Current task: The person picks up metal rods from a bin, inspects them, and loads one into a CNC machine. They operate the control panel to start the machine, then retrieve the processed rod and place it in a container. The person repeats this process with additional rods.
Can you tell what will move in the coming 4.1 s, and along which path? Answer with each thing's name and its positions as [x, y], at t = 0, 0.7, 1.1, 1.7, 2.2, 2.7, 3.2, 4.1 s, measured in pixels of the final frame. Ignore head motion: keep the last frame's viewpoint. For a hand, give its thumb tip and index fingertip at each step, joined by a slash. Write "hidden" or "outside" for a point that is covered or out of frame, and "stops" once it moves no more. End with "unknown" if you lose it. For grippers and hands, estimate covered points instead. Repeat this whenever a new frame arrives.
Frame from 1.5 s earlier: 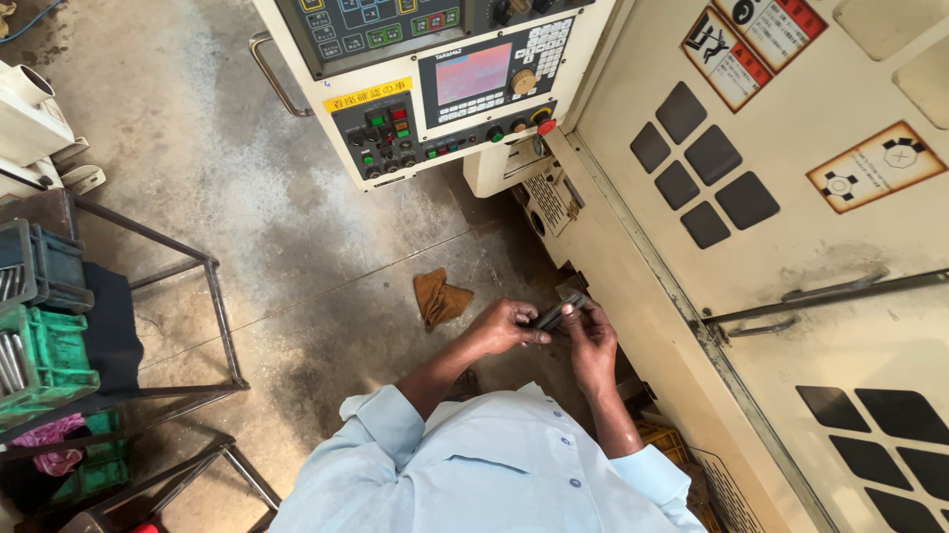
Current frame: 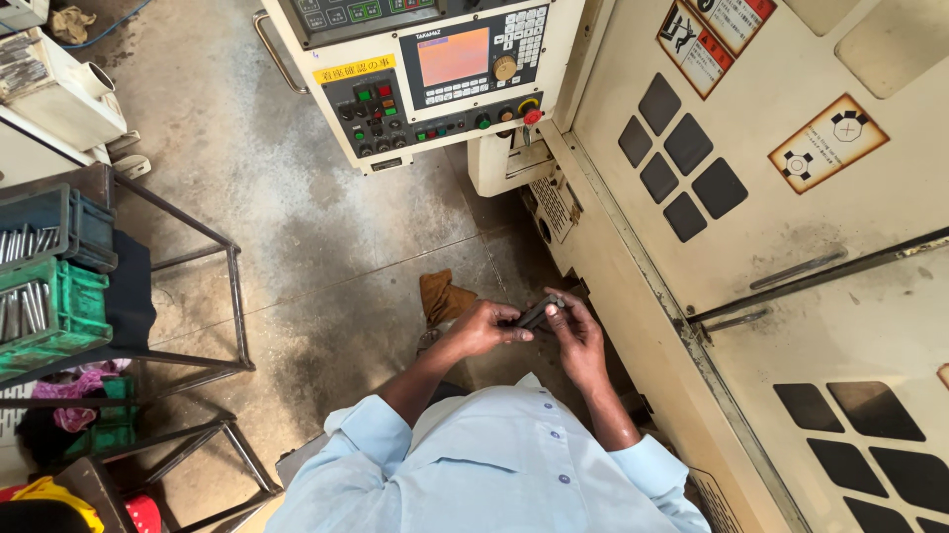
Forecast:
left hand: [531, 338]/[524, 330] [533, 337]/[522, 333] [533, 339]/[522, 335] [535, 337]/[527, 336] [540, 338]/[545, 332] [540, 340]/[541, 320] [540, 339]/[544, 332] [542, 336]/[545, 334]
right hand: [551, 311]/[547, 292] [551, 311]/[550, 293] [551, 313]/[549, 294] [550, 318]/[555, 302] [548, 323]/[558, 299] [548, 327]/[558, 309] [551, 327]/[564, 313] [555, 324]/[561, 302]

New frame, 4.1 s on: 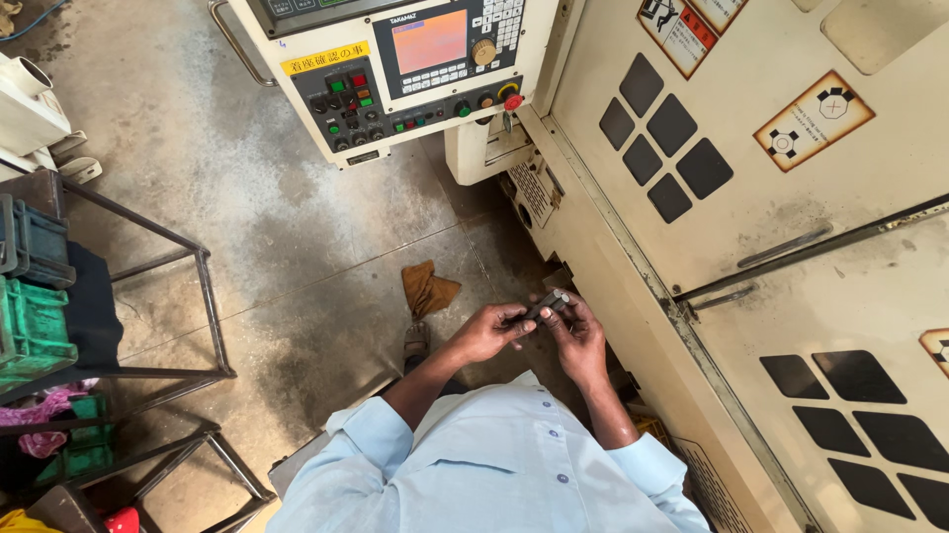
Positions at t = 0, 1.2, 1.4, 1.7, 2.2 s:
bunch of short dark metal rods: [541, 309] [563, 315] [567, 310] [567, 295] [561, 296]
left hand: [533, 325]/[536, 322] [560, 338]/[549, 335] [560, 336]/[549, 330] [554, 316]/[552, 306] [549, 315]/[544, 303]
right hand: [547, 312]/[551, 289] [570, 316]/[579, 302] [571, 312]/[584, 300] [569, 294]/[584, 288] [565, 297]/[579, 294]

